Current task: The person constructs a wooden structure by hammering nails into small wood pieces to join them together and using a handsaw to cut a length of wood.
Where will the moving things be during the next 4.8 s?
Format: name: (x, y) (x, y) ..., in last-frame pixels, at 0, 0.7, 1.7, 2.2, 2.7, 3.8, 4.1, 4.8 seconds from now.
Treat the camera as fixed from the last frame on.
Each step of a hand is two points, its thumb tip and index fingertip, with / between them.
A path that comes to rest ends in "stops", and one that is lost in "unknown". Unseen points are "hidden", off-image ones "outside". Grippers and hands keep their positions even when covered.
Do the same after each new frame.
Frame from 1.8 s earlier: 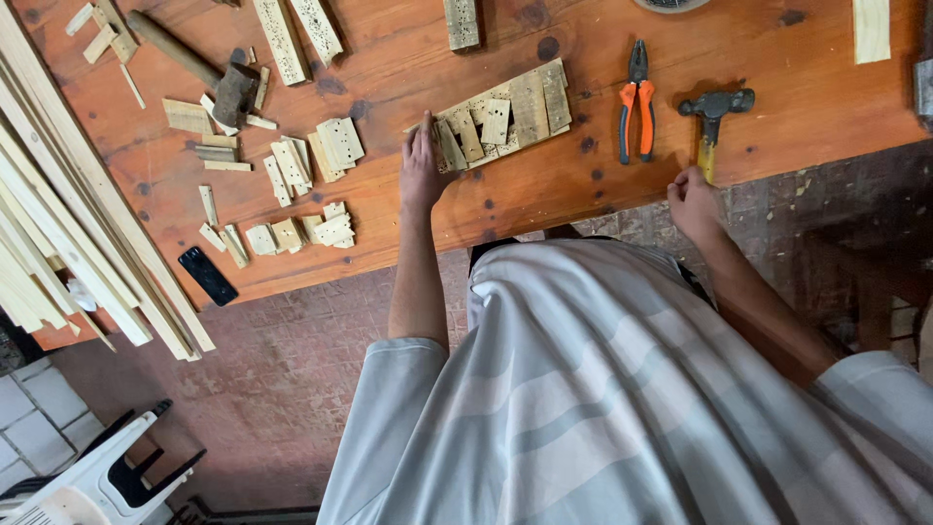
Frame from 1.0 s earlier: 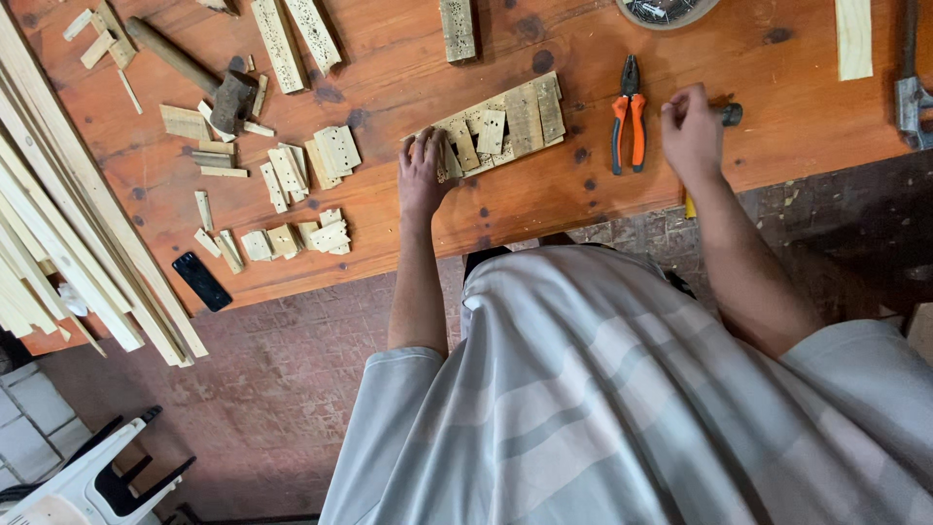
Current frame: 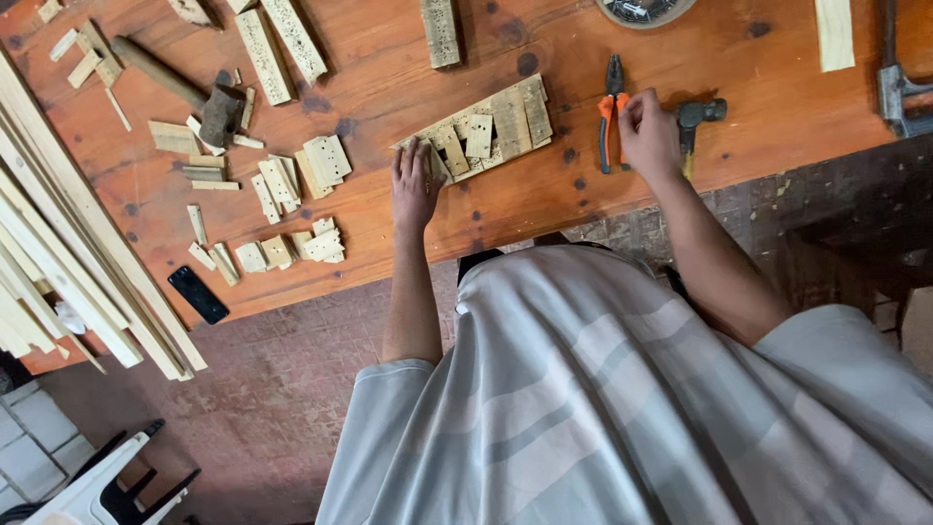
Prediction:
small wooden slat: (436, 163) (429, 167) (373, 226) (390, 234) (382, 242) (432, 154) stops
left hand: (440, 174)/(426, 145) (434, 175)/(413, 136) (337, 227)/(348, 214) (359, 233)/(364, 227) (368, 241)/(359, 224) (432, 176)/(428, 188) (432, 182)/(411, 178) (432, 177)/(424, 141)
right hand: (622, 110)/(630, 111) (569, 186)/(575, 182) (382, 232)/(382, 222) (393, 234)/(395, 227) (393, 244)/(392, 239) (478, 244)/(485, 237) (521, 232)/(525, 232) (555, 156)/(555, 156)

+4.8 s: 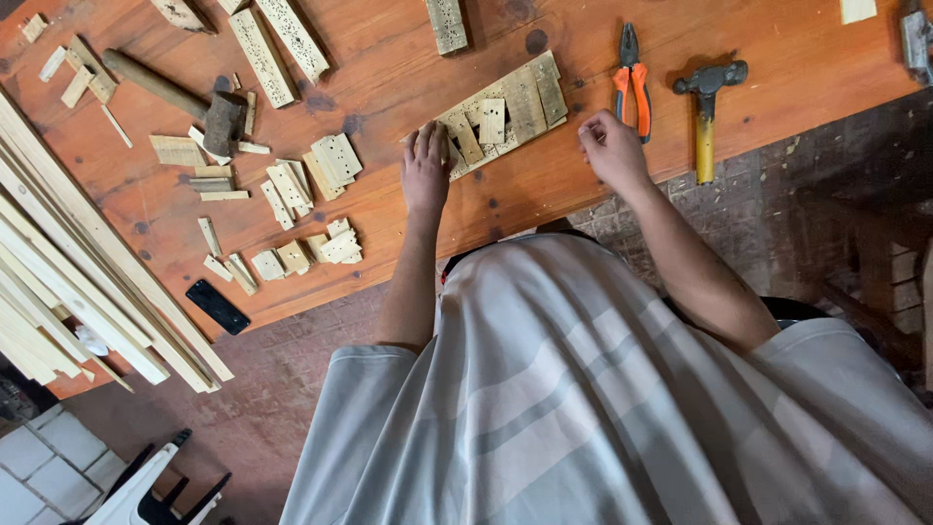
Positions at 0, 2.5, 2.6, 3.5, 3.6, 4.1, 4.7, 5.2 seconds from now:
left hand: (451, 165)/(441, 128) (460, 151)/(432, 118) stops

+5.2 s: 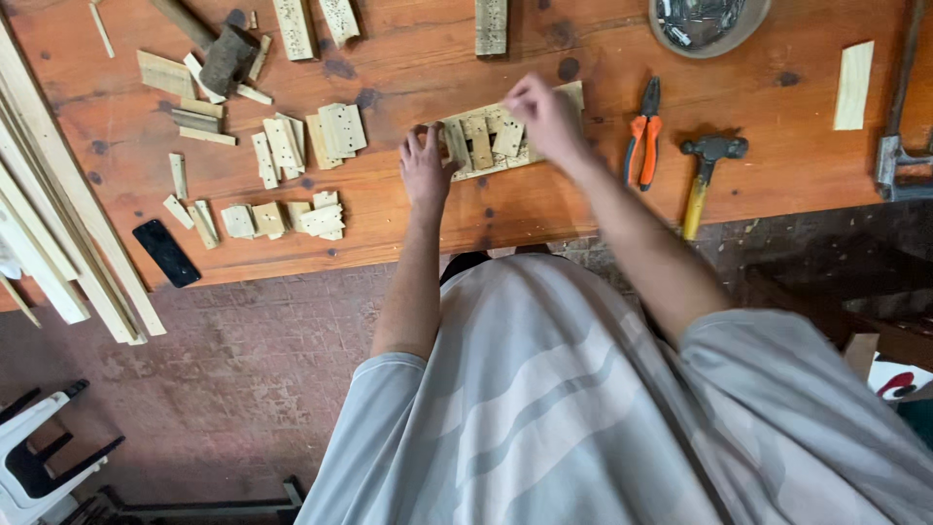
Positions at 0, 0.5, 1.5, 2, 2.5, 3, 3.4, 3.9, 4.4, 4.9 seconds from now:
yellow-handled hammer: (706, 171) (706, 171) (706, 171) (706, 171) (706, 171) (706, 171) (705, 169) (697, 175) (475, 145) (478, 130)
left hand: (458, 166)/(439, 127) (461, 165)/(441, 122) (461, 164)/(441, 121) (462, 165)/(440, 120) (461, 165)/(440, 120) (462, 164)/(441, 120) (462, 164)/(438, 116) (465, 164)/(442, 130) (456, 170)/(410, 141) (448, 163)/(405, 139)
right hand: (509, 98)/(512, 97) (458, 128)/(458, 122) (449, 124)/(448, 119) (446, 128)/(445, 124) (445, 127)/(447, 123) (449, 131)/(454, 130) (689, 191)/(736, 203) (661, 186)/(692, 191) (486, 175)/(504, 178) (483, 159)/(499, 168)

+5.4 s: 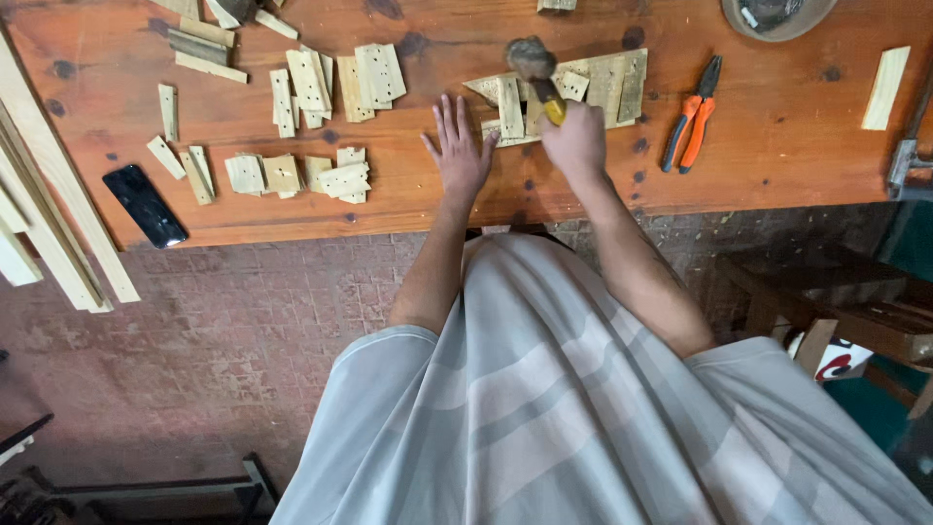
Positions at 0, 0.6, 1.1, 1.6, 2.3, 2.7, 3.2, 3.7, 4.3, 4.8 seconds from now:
yellow-handled hammer: (541, 80) (784, 127) (775, 135) (564, 107) (603, 100) (766, 114) stops
left hand: (497, 132)/(460, 97) (516, 121)/(515, 84) (511, 109)/(486, 67) (502, 127)/(471, 105) (511, 123)/(483, 90) (507, 131)/(499, 86) (512, 125)/(504, 86) (508, 124)/(476, 96) (510, 120)/(469, 105) (509, 118)/(471, 104)
right hand: (545, 115)/(552, 131) (743, 145)/(755, 164) (739, 150)/(749, 170) (575, 134)/(591, 130) (604, 132)/(617, 136) (730, 138)/(753, 154) (824, 42)/(833, 43) outside/(784, 1) (802, 0)/(799, 3) (772, 10)/(764, 9)

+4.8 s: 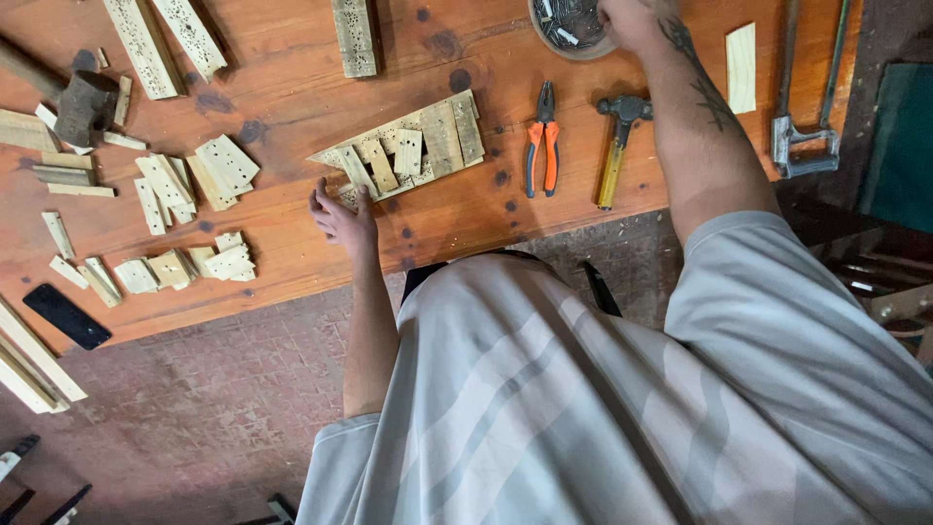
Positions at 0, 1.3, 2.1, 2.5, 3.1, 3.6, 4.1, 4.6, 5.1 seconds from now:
yellow-handled hammer: (620, 134) (620, 134) (620, 134) (620, 134) (620, 134) (620, 134) (620, 134) (620, 134) (630, 118)
left hand: (362, 188)/(323, 182) (370, 192)/(349, 178) (358, 202)/(351, 185) (355, 203)/(350, 185) (347, 203)/(347, 184) (345, 204)/(348, 183) (349, 202)/(348, 181) (355, 207)/(342, 187) (354, 243)/(339, 212)

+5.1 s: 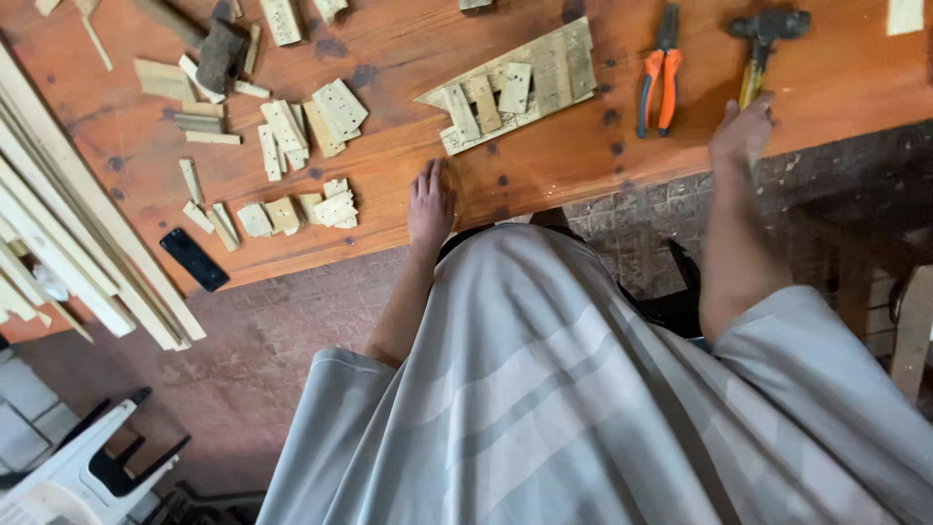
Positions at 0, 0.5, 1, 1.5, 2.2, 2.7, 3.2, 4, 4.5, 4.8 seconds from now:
yellow-handled hammer: (760, 54) (553, 113) (492, 125) (483, 143) (766, 83) (740, 84) stops
tapered wooden slat assembly: (519, 88) (519, 88) (519, 88) (519, 88) (519, 88) (525, 102) (541, 75) outside outside outside
small wooden slat: (461, 112) (461, 112) (461, 112) (461, 112) (461, 112) (482, 145) (545, 135) outside outside outside
long dark wooden beam: (475, 4) (475, 4) (475, 4) (475, 4) (475, 4) (475, 4) (475, 4) (475, 4) outside outside
left hand: (452, 194)/(441, 162) (454, 192)/(450, 156) (453, 193)/(454, 157) (453, 192)/(455, 158) (472, 159)/(470, 132) (508, 173)/(483, 156) (532, 172)/(517, 149) (555, 5)/outside outside (494, 16)/(461, 27)
right hand: (723, 104)/(766, 98) (556, 153)/(572, 159) (518, 158)/(538, 151) (513, 171)/(528, 167) (728, 120)/(759, 129) (663, 132)/(687, 119) (550, 170)/(574, 134) outside outside outside

